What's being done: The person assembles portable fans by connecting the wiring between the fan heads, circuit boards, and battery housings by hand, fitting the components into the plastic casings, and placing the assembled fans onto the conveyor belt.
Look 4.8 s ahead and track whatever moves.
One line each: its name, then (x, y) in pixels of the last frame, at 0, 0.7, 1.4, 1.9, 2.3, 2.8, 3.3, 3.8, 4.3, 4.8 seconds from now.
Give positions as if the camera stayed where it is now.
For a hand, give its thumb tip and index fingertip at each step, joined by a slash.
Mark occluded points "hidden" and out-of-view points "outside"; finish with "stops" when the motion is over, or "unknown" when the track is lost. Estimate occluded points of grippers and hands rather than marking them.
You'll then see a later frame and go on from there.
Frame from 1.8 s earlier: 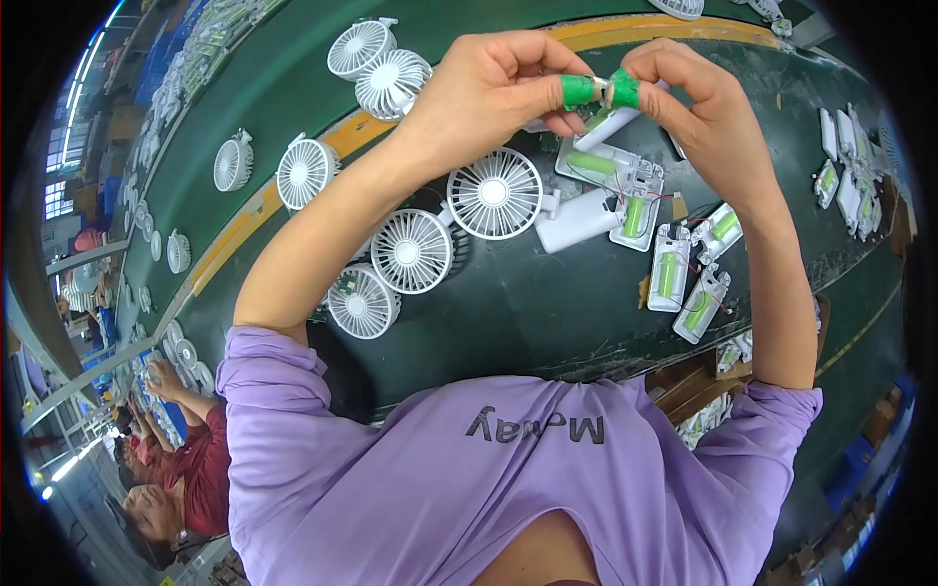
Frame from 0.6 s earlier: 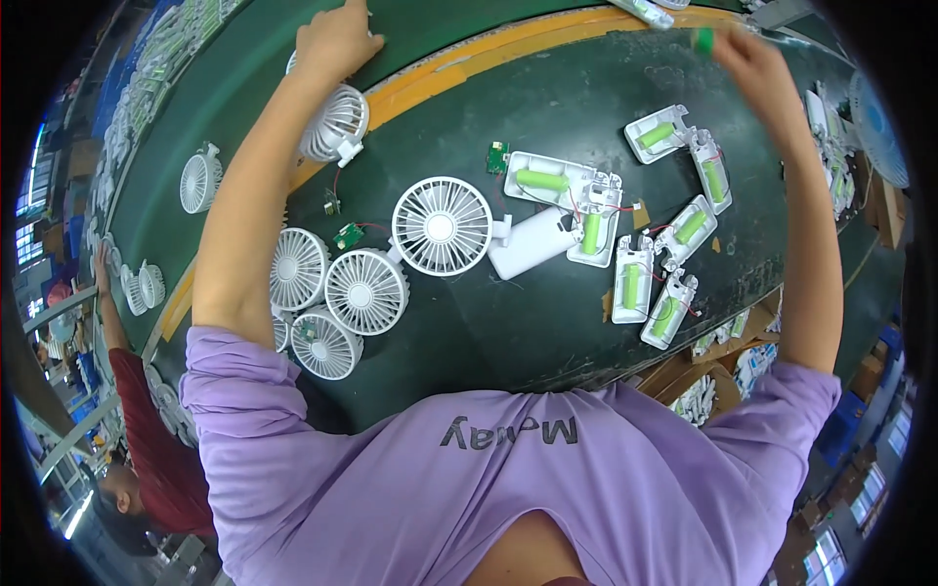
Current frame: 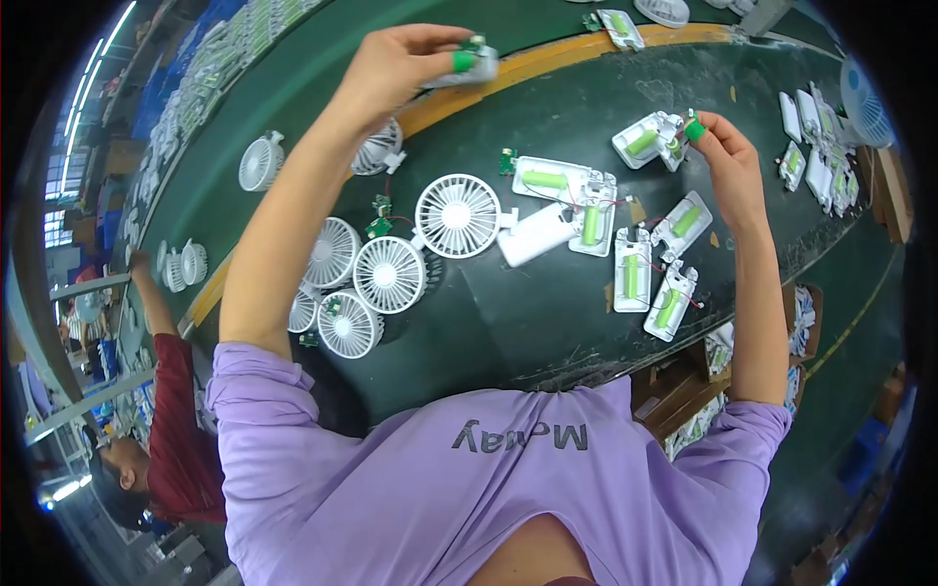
white fan head with circuit board: (462, 70) (522, 154) (522, 170) (510, 161) (530, 64) (623, 21) outside outside outside hidden
white battery housing: (671, 142) (607, 166) (600, 181) (595, 177) (621, 27) (601, 27) (601, 27) (601, 27) (601, 27) hidden
white fan head with circuit board: (261, 163) (261, 163) (261, 163) (261, 163) (287, 127) (304, 106) (401, 83) (489, 124) (501, 163) (525, 173)
white battery housing: (640, 141) (640, 141) (640, 141) (640, 141) (640, 141) (640, 141) (652, 120) (582, 150) (597, 178) (608, 185)
left hand: (457, 59)/(458, 35) (553, 114)/(568, 100) (564, 135)/(578, 126) (556, 139)/(573, 130) (360, 53)/(347, 45) (371, 81)/(363, 69) (410, 62)/(408, 48) (507, 88)/(509, 74) (528, 117)/(539, 104) (535, 134)/(548, 133)
right hand: (695, 126)/(684, 118) (617, 126)/(606, 123) (616, 145)/(614, 133) (599, 134)/(607, 127) outside (685, 151)/(688, 144) (680, 112)/(677, 95) (591, 95)/(575, 77) (588, 130)/(585, 118) (604, 134)/(606, 117)

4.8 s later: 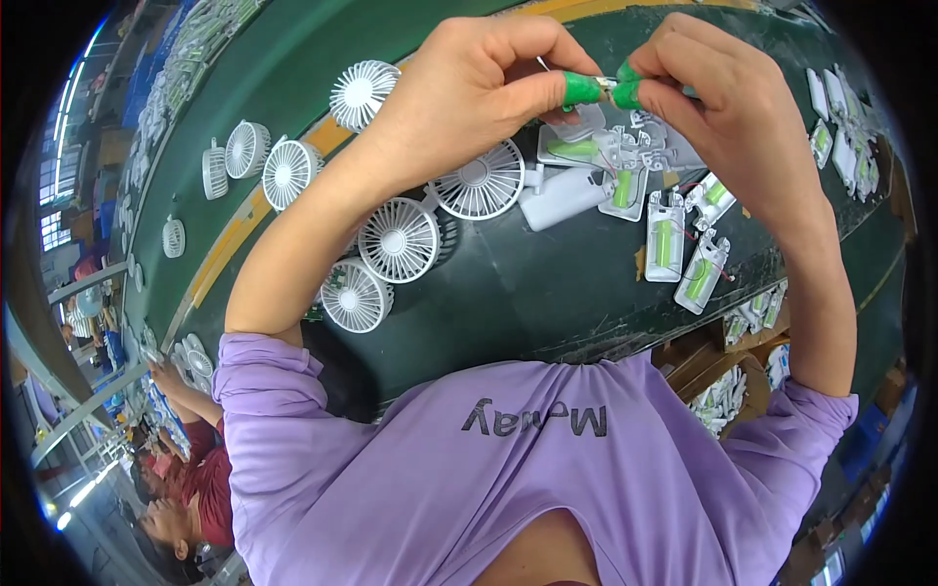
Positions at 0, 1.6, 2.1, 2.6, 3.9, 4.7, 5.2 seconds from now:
white fan head with circuit board: (246, 149) (246, 149) (320, 97) hidden (512, 98) outside outside
white battery housing: (624, 188) (624, 188) (624, 188) (629, 84) (605, 103) hidden hidden
white fan head with circuit board: (214, 170) (214, 170) (214, 170) (214, 170) (214, 170) (342, 71) hidden
white battery housing: (573, 149) (573, 149) (573, 149) (573, 149) (573, 149) (631, 114) (623, 135)
left hand: (574, 82)/(586, 83) (311, 82)/(285, 91) (359, 51)/(370, 31) (454, 31)/(454, 24) (561, 62)/(573, 59) (396, 32)/(366, 24) (452, 36)/(453, 25)
right hand: (653, 89)/(657, 71) outside (663, 158)/(652, 147) (635, 65)/(624, 49) (608, 62)/(595, 22) (650, 139)/(631, 96) (618, 120)/(614, 109)

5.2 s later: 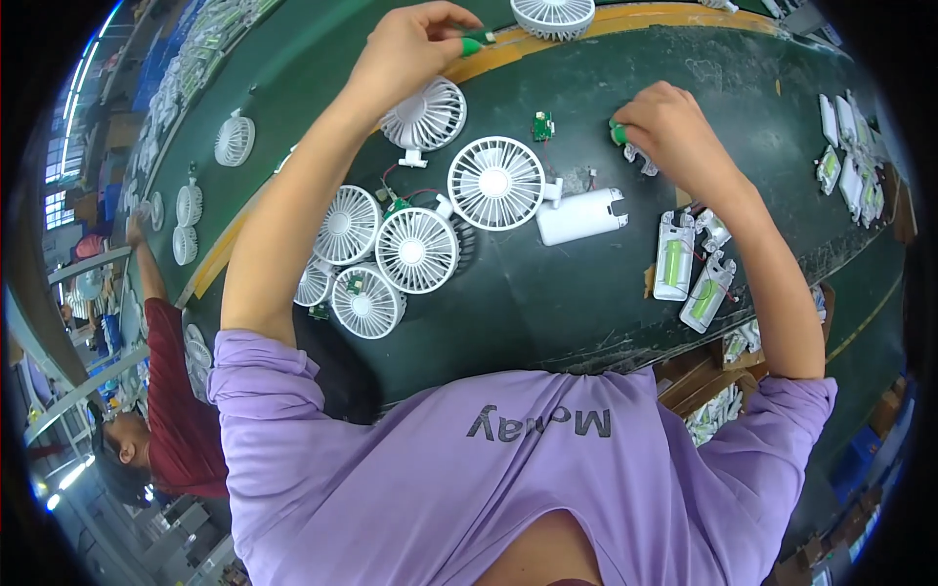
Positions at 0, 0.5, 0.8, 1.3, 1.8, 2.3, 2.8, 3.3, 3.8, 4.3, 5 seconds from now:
white fan head with circuit board: hidden hidden hidden (545, 137) (545, 138) (532, 59) (520, 9) (520, 9) (520, 9) (520, 9) hidden
white battery housing: (639, 152) (620, 136) (631, 131) (640, 143) (639, 138) (585, 62) (530, 4) outside hidden hidden hidden
white fan head with circuit board: (234, 139) (234, 139) (234, 139) (234, 139) (234, 139) (234, 139) (294, 81) (447, 8) hidden hidden hidden
white battery housing: (580, 217) (580, 217) (580, 217) (580, 217) (580, 217) (580, 217) (580, 214) (646, 129) (611, 164) (594, 150) (594, 162)
left hand: (477, 41)/(479, 31) (568, 70)/(577, 61) (576, 83)/(587, 74) (589, 101)/(598, 92) (587, 79)/(596, 76) outside (349, 41)/(343, 22) (445, 53)/(469, 15) (549, 88)/(564, 58) (556, 84)/(579, 51) (573, 102)/(583, 90)
right hand: (635, 137)/(631, 126) (632, 96)/(618, 77) (632, 94)/(621, 86) (633, 103)/(637, 100) (635, 86)/(635, 83) (611, 151)/(632, 157) (607, 175)/(611, 172) (675, 103)/(671, 89) (616, 96)/(595, 87) (622, 98)/(602, 77) (623, 102)/(615, 66)

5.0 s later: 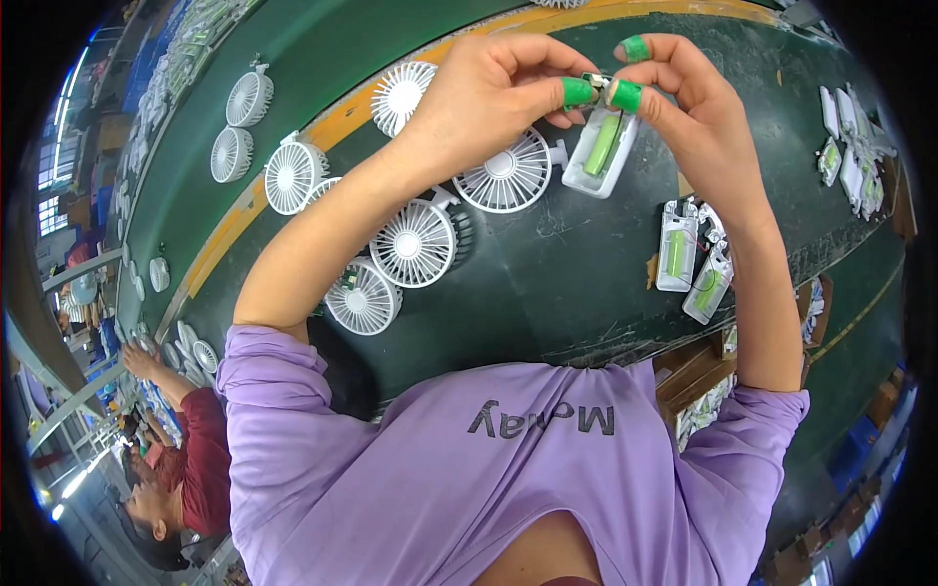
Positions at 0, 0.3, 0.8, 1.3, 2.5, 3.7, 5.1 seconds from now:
white fan head with circuit board: hidden (581, 72) (558, 128) hidden hidden hidden hidden
white battery housing: (602, 149) (611, 156) (621, 153) hidden hidden hidden hidden
white fan head with circuit board: (249, 97) (249, 97) (249, 97) hidden hidden (558, 108) hidden
white battery housing: (711, 223) (711, 223) (711, 223) (726, 207) (671, 159) (632, 163) hidden
left hand: (577, 89)/(586, 77) (580, 97)/(595, 89) (596, 91)/(615, 90) outside (502, 33)/(509, 17) (597, 85)/(613, 88) outside
right hand: (628, 90)/(620, 53) (635, 98)/(627, 61) (640, 86)/(642, 65) (726, 205)/(723, 177) (686, 126)/(672, 119) (647, 106)/(636, 104) (719, 228)/(721, 215)

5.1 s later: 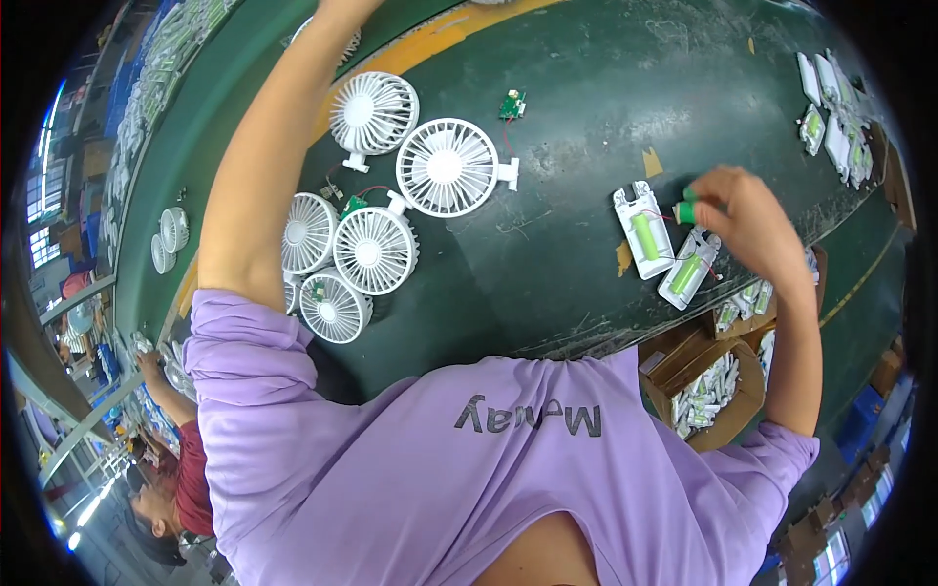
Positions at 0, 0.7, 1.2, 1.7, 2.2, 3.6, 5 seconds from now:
white fan head with circuit board: (325, 41) (302, 56) (321, 42) (411, 36) (576, 65) (599, 120) hidden
white battery housing: (643, 230) (626, 250) (627, 209) (634, 186) (617, 169) (621, 201) hidden
white fan head with circuit board: (173, 229) (173, 229) (173, 229) (173, 229) (173, 229) (173, 229) (242, 107)
white battery housing: (689, 270) (689, 270) (689, 270) (689, 270) (689, 270) (689, 270) (667, 183)
left hand: outside (377, 18)/(353, 11) (410, 28)/(407, 17) (492, 20)/(490, 16) (573, 99)/(583, 89) (579, 136)/(591, 138) (304, 63)/(291, 48)
right hand: (696, 209)/(698, 195) (670, 232)/(666, 213) (654, 166)/(642, 143) (646, 156)/(636, 147) (623, 111)/(618, 107) (628, 141)/(633, 134) (679, 124)/(670, 106)

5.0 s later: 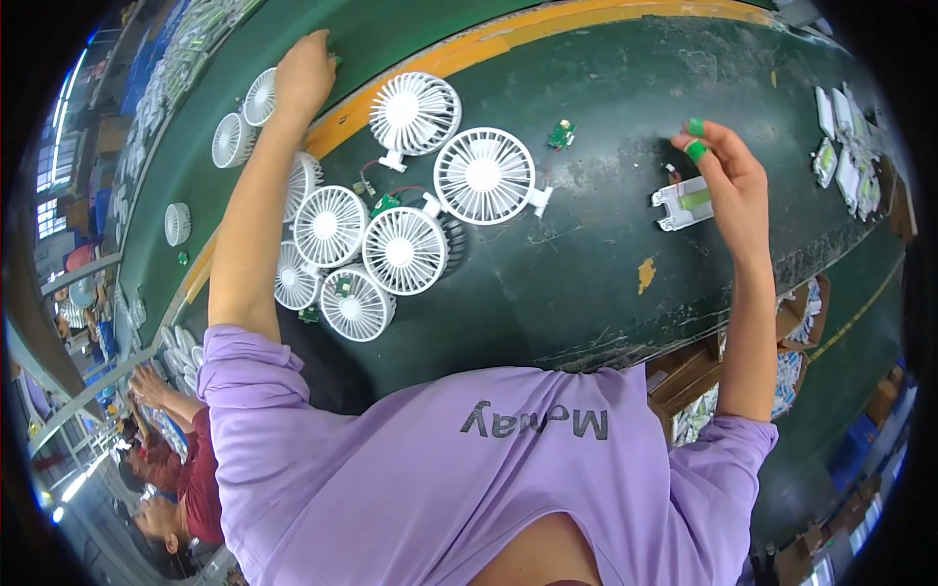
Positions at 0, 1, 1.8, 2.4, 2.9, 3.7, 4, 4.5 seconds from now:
white fan head with circuit board: (264, 97) (591, 70) (616, 99) (575, 32) outside outside hidden hidden
white battery housing: (684, 204) (590, 135) (625, 173) outside outside outside hidden hidden
white fan head with circuit board: (233, 139) (233, 139) (233, 139) (233, 139) (233, 139) (321, 43) (366, 60) (402, 46)
bunch of white battery housings: (841, 149) (841, 149) (841, 149) (841, 149) (847, 171) (721, 113) (687, 107) (671, 99)
left hand: (331, 57)/(319, 40) (543, 79)/(557, 66) (603, 134)/(613, 132) outside outside (371, 28)/(362, 19) (382, 29)/(385, 9) (403, 29)/(409, 1)
right hand: (701, 148)/(693, 130) (635, 122)/(627, 113) (655, 139)/(657, 123) (817, 90)/(827, 80) (859, 123)/(861, 124) (747, 150)/(751, 123) (742, 178)/(742, 151) (692, 82)/(681, 44)

